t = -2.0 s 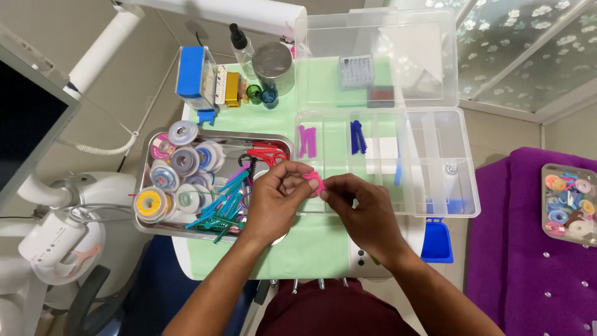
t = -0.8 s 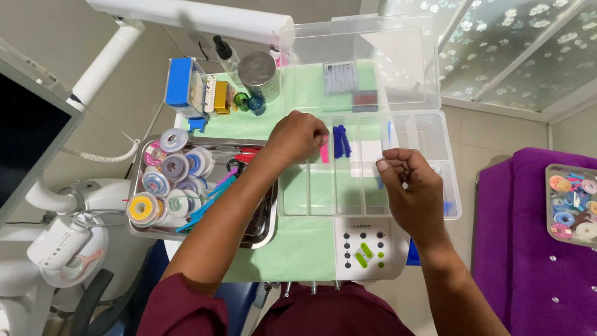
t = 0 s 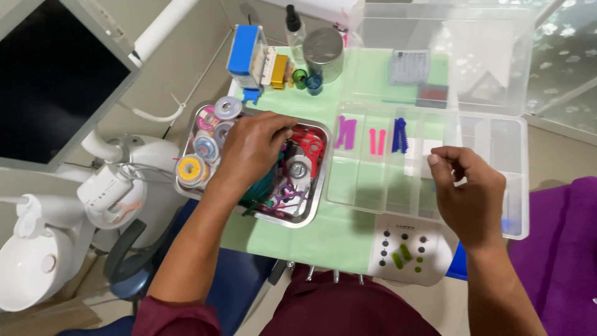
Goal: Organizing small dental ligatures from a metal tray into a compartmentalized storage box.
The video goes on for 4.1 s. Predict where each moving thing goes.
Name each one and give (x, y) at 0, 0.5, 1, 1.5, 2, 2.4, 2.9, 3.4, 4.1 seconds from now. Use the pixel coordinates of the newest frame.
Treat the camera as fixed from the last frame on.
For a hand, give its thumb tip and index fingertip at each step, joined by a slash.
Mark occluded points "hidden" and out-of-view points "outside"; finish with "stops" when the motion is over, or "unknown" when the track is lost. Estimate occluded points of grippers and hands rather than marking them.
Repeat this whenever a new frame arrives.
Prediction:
left hand: (287, 132)/(293, 122) (247, 190)/(253, 176) (253, 200)/(254, 195) (254, 212)/(251, 208) (250, 200)/(256, 189) (249, 201)/(254, 187) (254, 187)/(258, 176) (260, 193)/(261, 178) (263, 194)/(259, 189)
right hand: (434, 155)/(437, 152) (381, 171)/(385, 173) (292, 220)/(285, 217) (285, 212)/(280, 209) (296, 186)/(287, 181) (282, 202)/(271, 197) (285, 190)/(273, 185) (283, 172)/(282, 164) (281, 191)/(275, 189)

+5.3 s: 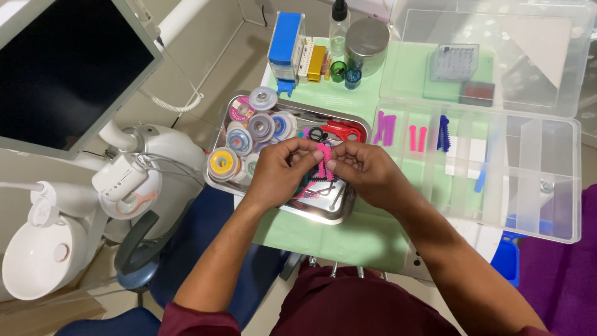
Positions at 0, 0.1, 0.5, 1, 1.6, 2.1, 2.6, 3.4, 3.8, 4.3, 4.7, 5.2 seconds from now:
bunch of pink ligature sticks: (324, 161) (326, 163) (334, 163) (350, 156) (351, 158) (351, 157) (342, 156) (358, 149) (360, 150) (365, 154) (377, 162) (433, 123)
left hand: (320, 157)/(320, 153) (323, 159)/(322, 153) (329, 159)/(331, 152) (307, 191)/(301, 190) (317, 184)/(311, 184) (320, 183)/(311, 181) (330, 150)/(333, 152) (350, 160)/(338, 128) (353, 161)/(341, 128) (362, 163)/(346, 129) (369, 174)/(359, 133) (374, 161)/(360, 125)
right hand: (331, 165)/(328, 164) (333, 165)/(330, 164) (336, 163)/(333, 162) (351, 156)/(349, 156) (352, 157)/(350, 158) (354, 157)/(351, 155) (345, 159)/(344, 158) (361, 151)/(356, 149) (365, 152)/(362, 149) (372, 157)/(369, 153) (389, 152)/(381, 148) (447, 103)/(445, 109)

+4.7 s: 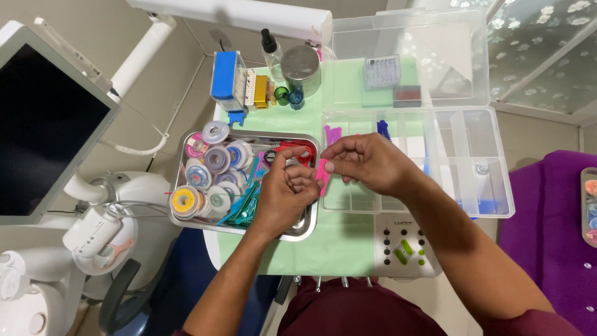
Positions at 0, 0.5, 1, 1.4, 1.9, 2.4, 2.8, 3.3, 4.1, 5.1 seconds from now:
bunch of pink ligature sticks: (323, 175) (366, 132) (363, 144) (359, 148) stops
pair of dark green ligature sticks: hidden hidden hidden hidden hidden hidden hidden hidden (239, 206) (234, 182)
left hand: (318, 187)/(304, 150) (320, 175)/(303, 144) (288, 184)/(270, 159) (274, 187)/(257, 163) (235, 196)/(235, 190) (257, 185)/(258, 167) (269, 187)/(272, 172) (257, 185)/(258, 171) (252, 210)/(236, 199) (245, 186)/(248, 184)
right hand: (328, 165)/(323, 161) (372, 112)/(373, 117) (359, 133)/(362, 134) (364, 121)/(365, 119) (407, 165)/(407, 162) (403, 169)/(404, 169) (404, 169)/(405, 169) (404, 169)/(405, 169) (404, 169)/(405, 169) (393, 163)/(398, 162)

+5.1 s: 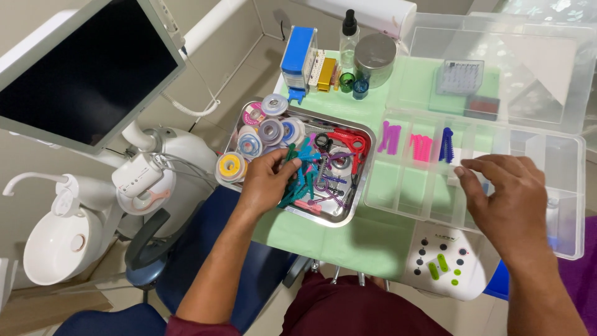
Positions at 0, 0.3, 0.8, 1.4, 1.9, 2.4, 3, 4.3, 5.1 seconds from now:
pair of dark green ligature sticks: (288, 157) (307, 154) (315, 159) (309, 155) (292, 153) (299, 152) (315, 163) (489, 143) (476, 161)
light blue ligature sticks: (307, 155) (325, 153) (326, 167) (321, 155) (331, 173) (334, 183) (334, 174) stops
left hand: (299, 163)/(300, 161) (316, 160)/(318, 153) (323, 168)/(327, 151) (317, 160)/(316, 140) (296, 159)/(290, 141) (302, 161)/(304, 149) (314, 173)/(320, 153) (276, 198)/(282, 187) (275, 196)/(275, 189)
right hand: (462, 170)/(468, 170) (376, 174)/(377, 160) (335, 159)/(332, 153) (332, 159)/(330, 153) (345, 160)/(339, 158) (338, 175)/(330, 170) (325, 155)/(319, 150) (509, 131)/(505, 127) (516, 125)/(505, 118)

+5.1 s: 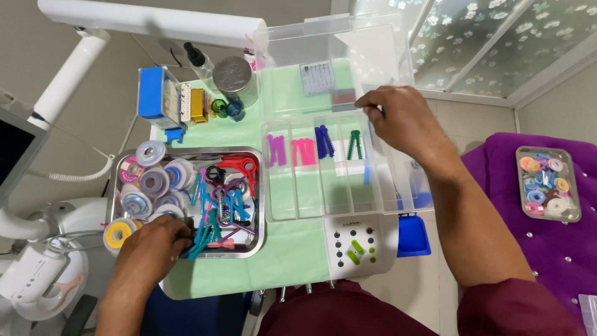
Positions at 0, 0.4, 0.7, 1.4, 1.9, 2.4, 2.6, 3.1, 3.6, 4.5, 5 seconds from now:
metal tray: (188, 203) (188, 203) (188, 203) (188, 203) (188, 203) (193, 206) (192, 198) (191, 189) (190, 190) (185, 187) (185, 187)
bunch of dark green ligature sticks: hidden hidden hidden hidden hidden hidden hidden hidden (187, 202) (216, 198) (219, 190)
left hand: (187, 243)/(187, 235) (191, 237)/(190, 230) (186, 241)/(193, 226) (190, 238)/(188, 231) (187, 237)/(184, 232) (184, 232)/(181, 228) (188, 230)/(181, 224) (185, 219)/(179, 219) (181, 210)/(178, 204) (215, 208)/(221, 200) (217, 201)/(219, 188)
right hand: (368, 108)/(359, 104) (366, 112)/(360, 106) (351, 119)/(346, 113) (327, 133)/(323, 125) (297, 151)/(292, 143) (240, 267)/(240, 260) (245, 245)/(247, 245) (239, 242)/(247, 239) (229, 249)/(240, 238) (219, 180)/(219, 178) (222, 183)/(222, 173)

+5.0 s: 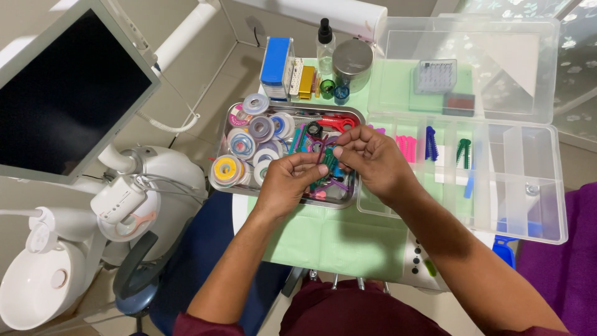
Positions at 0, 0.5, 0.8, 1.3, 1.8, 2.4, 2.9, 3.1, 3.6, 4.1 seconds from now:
bunch of dark green ligature sticks: (329, 161) (329, 164) (337, 168) (347, 161) (364, 163) (412, 176) (426, 163) (441, 152) (470, 132) (472, 145)
maroon ligature stick: (322, 152) (325, 154) (334, 157) (344, 152) (363, 153) (408, 169) (424, 158) (439, 147) (450, 125) (434, 122)
left hand: (325, 170)/(325, 159) (329, 166)/(328, 160) (333, 166)/(334, 163) (336, 163)/(343, 170) (351, 163)/(356, 157) (405, 189)/(402, 177) (421, 175)/(420, 167) (435, 164)/(431, 158) (451, 138)/(447, 133) (436, 136)/(431, 130)
right hand: (338, 153)/(338, 146) (340, 156)/(335, 148) (346, 155)/(344, 155) (360, 146)/(356, 144) (382, 150)/(377, 149) (425, 162)/(420, 163) (440, 149)/(431, 147) (454, 132)/(444, 133) (477, 117)/(469, 122) (474, 130)/(470, 134)

